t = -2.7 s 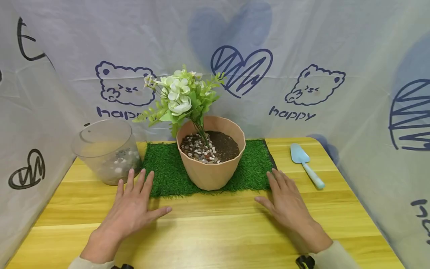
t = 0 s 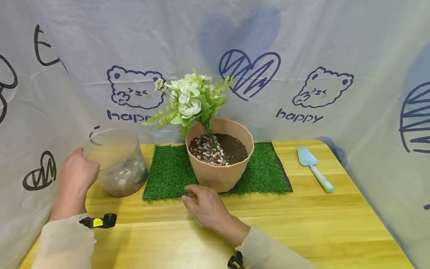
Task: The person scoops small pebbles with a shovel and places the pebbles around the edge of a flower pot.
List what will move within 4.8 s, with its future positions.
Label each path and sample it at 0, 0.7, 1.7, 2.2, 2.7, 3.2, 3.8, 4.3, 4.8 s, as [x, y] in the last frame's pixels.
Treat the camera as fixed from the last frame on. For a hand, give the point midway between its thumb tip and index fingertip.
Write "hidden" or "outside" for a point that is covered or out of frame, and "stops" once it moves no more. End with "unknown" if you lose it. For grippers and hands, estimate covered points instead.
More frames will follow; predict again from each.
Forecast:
clear plastic container of pebbles: [115, 162] hidden [125, 196] [143, 201] [153, 200] [169, 204] [185, 209] [208, 212] [214, 212]
right hand: [184, 188] [182, 188] [179, 188] [181, 188] [189, 187] [202, 184] [215, 184] [231, 182] [233, 180]

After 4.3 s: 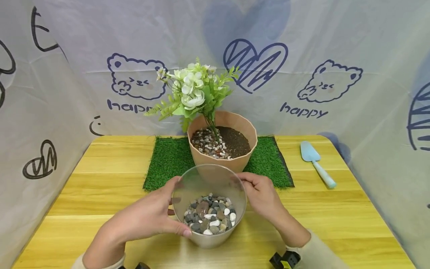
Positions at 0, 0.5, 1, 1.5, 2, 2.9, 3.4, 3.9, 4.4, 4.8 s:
left hand: [186, 196] [192, 197] [194, 183] [195, 173] [197, 179] stops
right hand: [233, 177] [235, 175] [238, 173] [237, 173] [235, 175] [280, 161] [305, 161] [314, 170] stops

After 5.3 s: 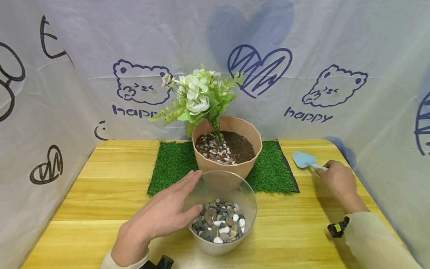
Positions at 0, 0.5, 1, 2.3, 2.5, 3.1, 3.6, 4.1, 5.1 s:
small light blue shovel: [314, 166] [326, 150] [250, 193] [234, 195] [233, 198] [219, 204] stops
right hand: [313, 168] [338, 153] [263, 193] [243, 197] [244, 198] [231, 204] [231, 205] [227, 205] [225, 201]

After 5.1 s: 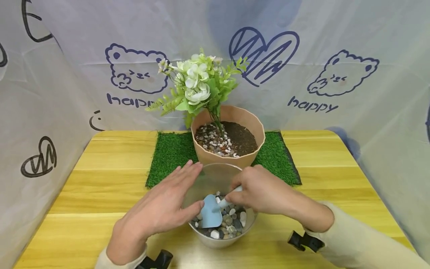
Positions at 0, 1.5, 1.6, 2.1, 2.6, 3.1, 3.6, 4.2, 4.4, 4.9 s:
small light blue shovel: [221, 205] [248, 197] [251, 193] [257, 155] [264, 132] [266, 131] [267, 130] [265, 127] [262, 125] [241, 181]
scoop of small pebbles: hidden [212, 207] [215, 202] [223, 155] [236, 127] [240, 127] [238, 128] hidden hidden hidden
right hand: [226, 197] [264, 185] [268, 181] [278, 149] [279, 130] [277, 129] [277, 128] [275, 128] [275, 129] [251, 177]

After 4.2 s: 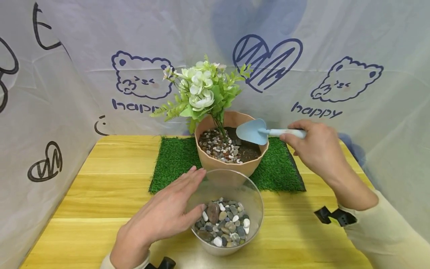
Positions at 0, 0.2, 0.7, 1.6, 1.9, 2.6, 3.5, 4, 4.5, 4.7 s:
small light blue shovel: [269, 132] [266, 131] [245, 187] [232, 193] [230, 196] [232, 199] [236, 206] [233, 209] [233, 212] [232, 214]
right hand: [279, 133] [279, 135] [255, 183] [242, 194] [241, 194] [239, 196] [242, 199] [237, 203] stops

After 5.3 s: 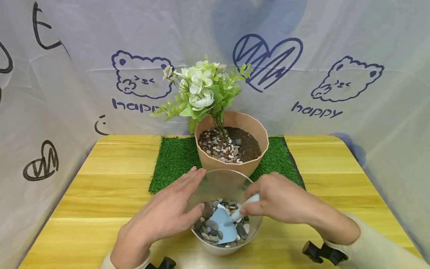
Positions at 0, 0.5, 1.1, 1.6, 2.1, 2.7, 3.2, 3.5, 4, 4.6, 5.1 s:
small light blue shovel: [233, 217] [234, 217] [235, 214] [240, 213] [251, 205] [256, 202] [257, 200] [258, 199] [264, 191] [272, 139] [263, 127]
scoop of small pebbles: hidden hidden hidden [212, 222] [221, 212] [224, 209] [225, 206] [226, 204] [230, 194] [241, 136] [239, 125]
right hand: [239, 207] [241, 206] [245, 201] [255, 198] [269, 191] [275, 189] [276, 188] [277, 187] [287, 178] [289, 136] [272, 126]

